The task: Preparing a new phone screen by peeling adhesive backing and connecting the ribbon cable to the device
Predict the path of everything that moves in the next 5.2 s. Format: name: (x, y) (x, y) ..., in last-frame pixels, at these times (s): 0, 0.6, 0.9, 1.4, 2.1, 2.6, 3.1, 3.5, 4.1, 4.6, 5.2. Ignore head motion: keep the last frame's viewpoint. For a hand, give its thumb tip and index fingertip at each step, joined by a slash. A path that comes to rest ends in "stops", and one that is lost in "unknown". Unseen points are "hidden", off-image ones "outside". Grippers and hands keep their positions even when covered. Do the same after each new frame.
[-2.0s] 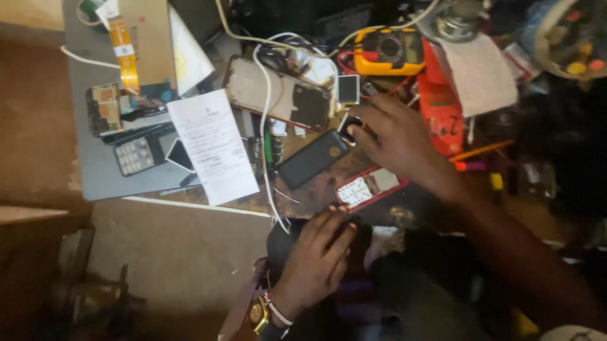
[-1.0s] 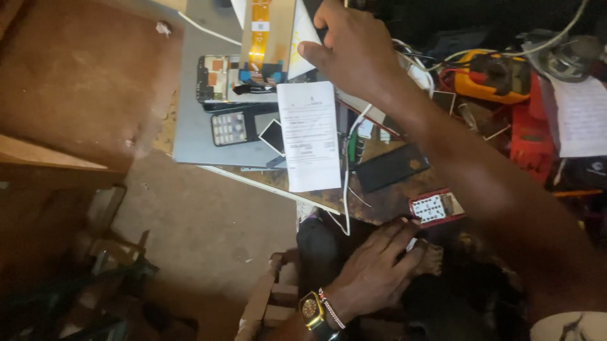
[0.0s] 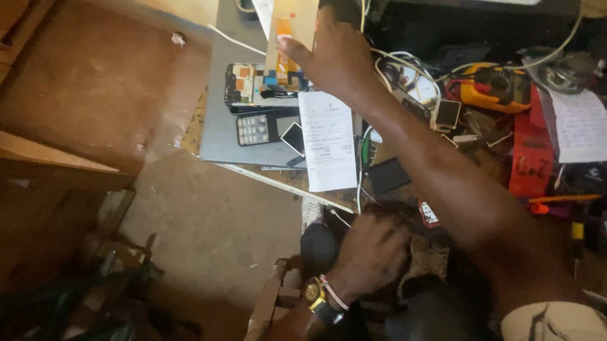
phone screen with orange ribbon cable: (290, 40) (289, 33) (288, 36) (285, 31) (284, 13) (359, 5) (454, 18) (471, 27) (477, 27) outside outside
white and yellow Crown LCD sleeve: (266, 14) (266, 14) (266, 14) (266, 14) (266, 14) (266, 14) (266, 14) (303, 38) (293, 19) (339, 42) (565, 174)
printed paper receipt: (328, 141) (328, 141) (328, 141) (328, 141) (328, 141) (328, 141) (328, 141) (344, 118) (357, 105) (459, 39) hidden
left hand: (406, 246)/(409, 232) (285, 85)/(272, 58) (283, 78)/(270, 44) (283, 74)/(267, 27) (285, 44)/outside (343, 14)/outside (277, 71)/(338, 47) (284, 80)/(329, 31) (293, 32)/(292, 35) outside (527, 218)/(581, 115)
right hand: (280, 39)/(318, 32) (298, 27)/(329, 46) (307, 51)/(317, 65) (300, 59)/(314, 65) (310, 26)/(322, 12) (365, 30)/outside (473, 44)/(470, 6) (493, 58)/(486, 15) (501, 57)/(495, 12) outside outside

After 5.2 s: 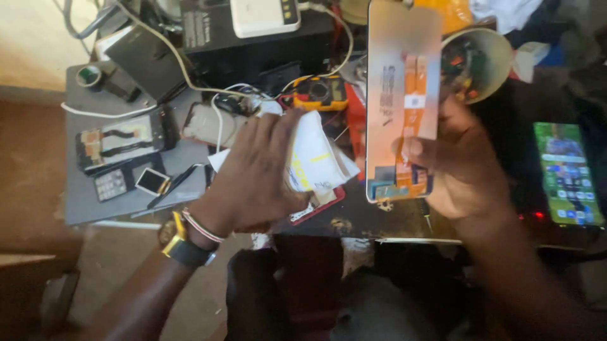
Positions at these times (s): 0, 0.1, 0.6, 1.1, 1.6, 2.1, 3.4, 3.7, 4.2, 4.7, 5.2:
phone screen with orange ribbon cable: (403, 100) (407, 107) (398, 109) (383, 122) (415, 116) (395, 122) (382, 125) (396, 116) (358, 131) (361, 135) (364, 144)
white and yellow Crown LCD sleeve: (294, 159) (304, 162) (312, 161) (305, 163) (317, 163) (314, 161) (317, 148) (317, 149) (296, 163) (299, 161) (301, 164)
left hand: (314, 198)/(301, 111) (328, 201)/(319, 116) (336, 195)/(336, 112) (335, 191)/(328, 119) (349, 187)/(332, 119) (344, 189)/(329, 114) (324, 148)/(291, 86) (280, 166)/(274, 145) (266, 174)/(266, 154) (264, 171)/(272, 152) (247, 160)/(278, 150)
right hand: (405, 151)/(395, 94) (409, 151)/(396, 91) (403, 132)/(393, 95) (388, 140)/(382, 109) (394, 131)/(410, 97) (361, 149)/(377, 122) (376, 144)/(380, 126) (388, 141)/(387, 126) (380, 141)/(372, 117) (391, 141)/(378, 159) (382, 161)/(385, 174)

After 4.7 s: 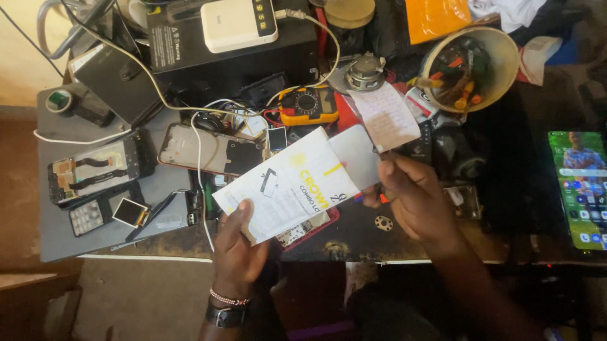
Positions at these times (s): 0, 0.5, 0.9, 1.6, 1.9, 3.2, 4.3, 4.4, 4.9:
phone screen with orange ribbon cable: (351, 159) (356, 168) (356, 171) (335, 173) (340, 177) (343, 193) hidden hidden hidden
white and yellow Crown LCD sleeve: (286, 187) (288, 190) (293, 192) (267, 193) (272, 200) (282, 212) (295, 204) (300, 212) (310, 218)
left hand: (246, 202)/(255, 179) (225, 193)/(261, 176) (238, 205)/(258, 182) (215, 212)/(244, 187) (226, 215)/(251, 190) (218, 218)/(252, 193) (252, 232)/(294, 204) (219, 237)/(294, 198) (243, 252)/(317, 210)
right hand: (384, 167)/(371, 184) (376, 188)/(380, 200) (371, 193)/(374, 184) (351, 189)/(350, 178) (355, 191)/(352, 178) (355, 187)/(347, 178) (371, 187)/(366, 178) (366, 189)/(367, 181) (362, 193)/(362, 178)

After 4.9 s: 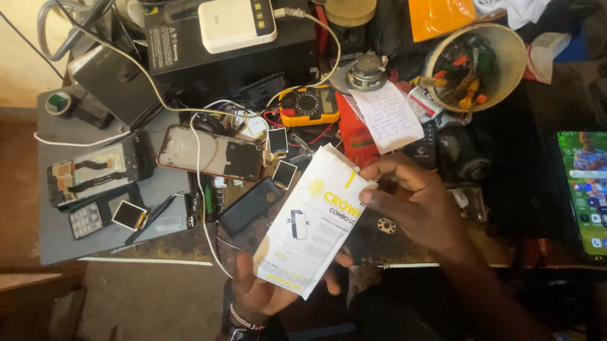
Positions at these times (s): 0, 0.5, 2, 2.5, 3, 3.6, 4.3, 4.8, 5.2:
left hand: (242, 257)/(318, 212) (242, 248)/(308, 203) unknown
right hand: (364, 195)/(364, 179) (367, 180)/(371, 161) (292, 26)/(297, 9) (332, 131)/(325, 101) (353, 184)/(346, 155) (315, 234)/(310, 222) (222, 218)/(216, 206) (162, 243)/(163, 229) (161, 235)/(166, 230)

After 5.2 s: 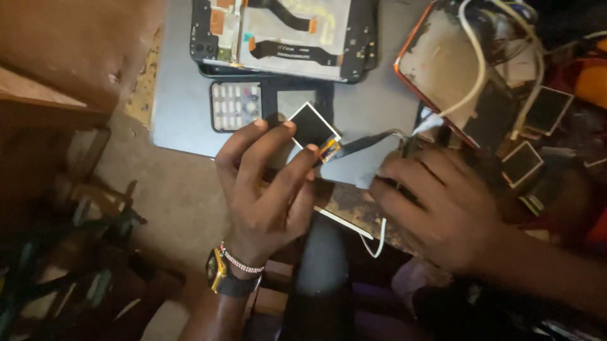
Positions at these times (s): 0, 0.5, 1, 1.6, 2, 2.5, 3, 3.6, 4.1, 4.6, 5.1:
thin razor blade: (368, 166) (373, 162) (349, 152) (339, 153) stops
left hand: (306, 166)/(315, 152) (330, 179)/(332, 152) (323, 172)/(327, 159) (313, 160)/(318, 160) stops
right hand: (380, 197)/(374, 186) (384, 171)/(381, 151) (369, 158)/(345, 138) (347, 148)/(340, 142) (349, 147)/(342, 145) (357, 151)/(345, 146) (362, 151)/(348, 143) (357, 161)/(349, 149) (360, 147)/(344, 148) (353, 146)/(340, 146) (355, 143)/(342, 146)

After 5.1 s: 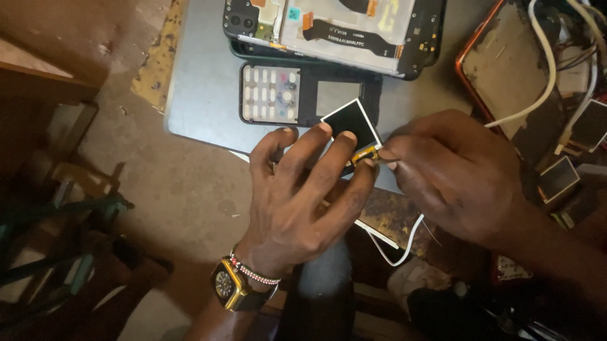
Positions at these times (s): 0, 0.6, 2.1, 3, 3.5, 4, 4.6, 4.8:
left hand: (359, 168)/(368, 168) (359, 169)/(367, 169) (361, 169)/(366, 170) (365, 181)/(367, 173) (367, 184)/(368, 170) (364, 177)/(371, 168) (368, 181)/(372, 170) (369, 179)/(373, 170)

